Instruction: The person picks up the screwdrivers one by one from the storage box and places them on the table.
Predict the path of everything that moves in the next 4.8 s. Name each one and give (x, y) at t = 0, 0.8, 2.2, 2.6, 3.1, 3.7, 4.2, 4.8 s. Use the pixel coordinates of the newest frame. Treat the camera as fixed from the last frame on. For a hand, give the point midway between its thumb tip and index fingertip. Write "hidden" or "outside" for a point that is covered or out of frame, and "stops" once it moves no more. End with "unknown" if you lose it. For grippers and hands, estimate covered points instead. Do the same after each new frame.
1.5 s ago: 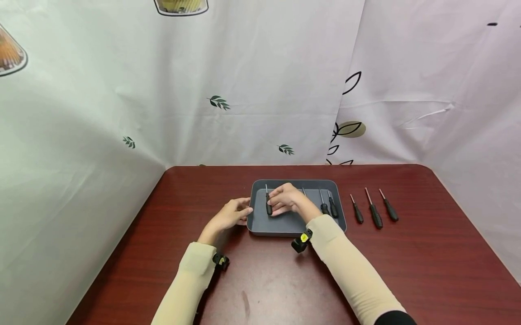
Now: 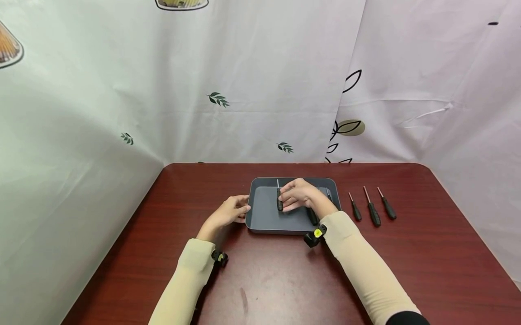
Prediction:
small black-handled screwdriver: (279, 200) (287, 198) (304, 197) (309, 198) (315, 198) (320, 199) (329, 197) (339, 197)
right hand: (277, 197) (285, 196) (302, 195) (308, 196) (314, 197) (320, 198) (328, 195) (337, 195)

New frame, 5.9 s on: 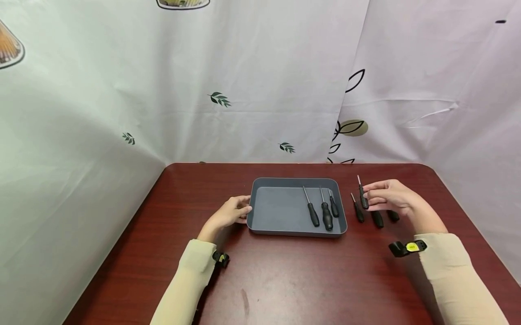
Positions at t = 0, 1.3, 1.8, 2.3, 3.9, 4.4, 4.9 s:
small black-handled screwdriver: (362, 196) (395, 197) (403, 200) (410, 202) hidden hidden (410, 204)
right hand: (362, 194) (398, 196) unknown

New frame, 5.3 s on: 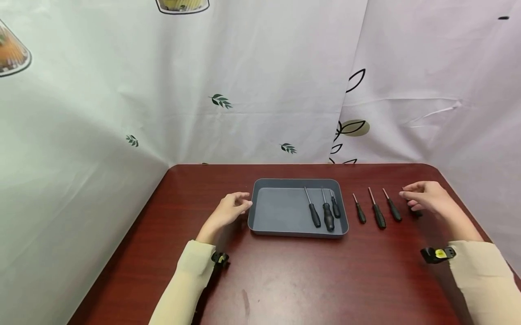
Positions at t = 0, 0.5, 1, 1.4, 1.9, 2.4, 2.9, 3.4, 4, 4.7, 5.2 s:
left hand: (246, 200) (256, 198) (269, 200) (278, 206) (287, 206) (291, 205) (292, 202) (298, 201) (306, 203) (312, 210) (312, 211)
right hand: (404, 192) (369, 196) (348, 197) (338, 198) (338, 197) (338, 197) (338, 203) stops

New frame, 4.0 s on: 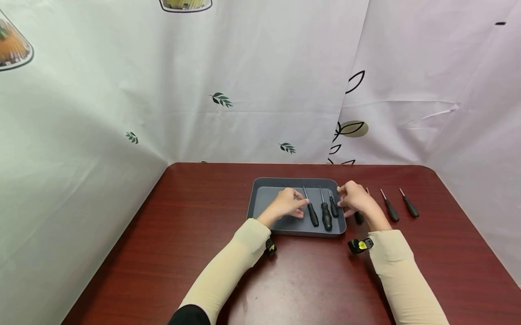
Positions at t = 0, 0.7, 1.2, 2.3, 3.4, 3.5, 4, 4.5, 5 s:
long black-handled screwdriver: (311, 209) (311, 209) (311, 210) (308, 210) (303, 207) (303, 206) (298, 204) (293, 202) (283, 201)
left hand: (305, 202) (311, 209) (311, 210) (308, 211) (304, 207) (303, 206) (298, 205) (292, 203) (282, 203)

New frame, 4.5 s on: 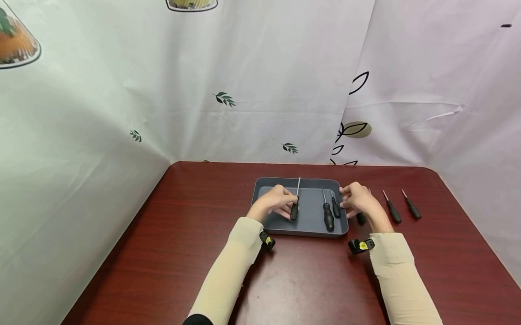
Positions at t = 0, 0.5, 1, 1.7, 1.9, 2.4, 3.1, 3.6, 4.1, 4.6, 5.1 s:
long black-handled screwdriver: (296, 202) (286, 201) (278, 199) (262, 198) (259, 198) (251, 196) (240, 198) (239, 200) stops
left hand: (294, 203) (285, 202) (276, 200) (261, 199) (258, 200) (249, 197) (236, 199) (235, 200) (233, 202) (233, 204) (233, 207)

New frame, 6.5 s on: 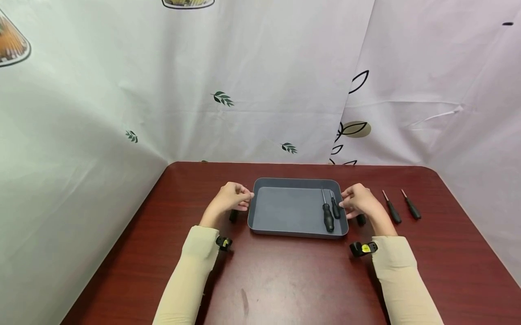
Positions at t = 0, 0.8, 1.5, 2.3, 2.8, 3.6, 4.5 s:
left hand: (247, 198) (271, 200) (289, 203) (307, 205) (317, 209) (327, 209) (327, 213)

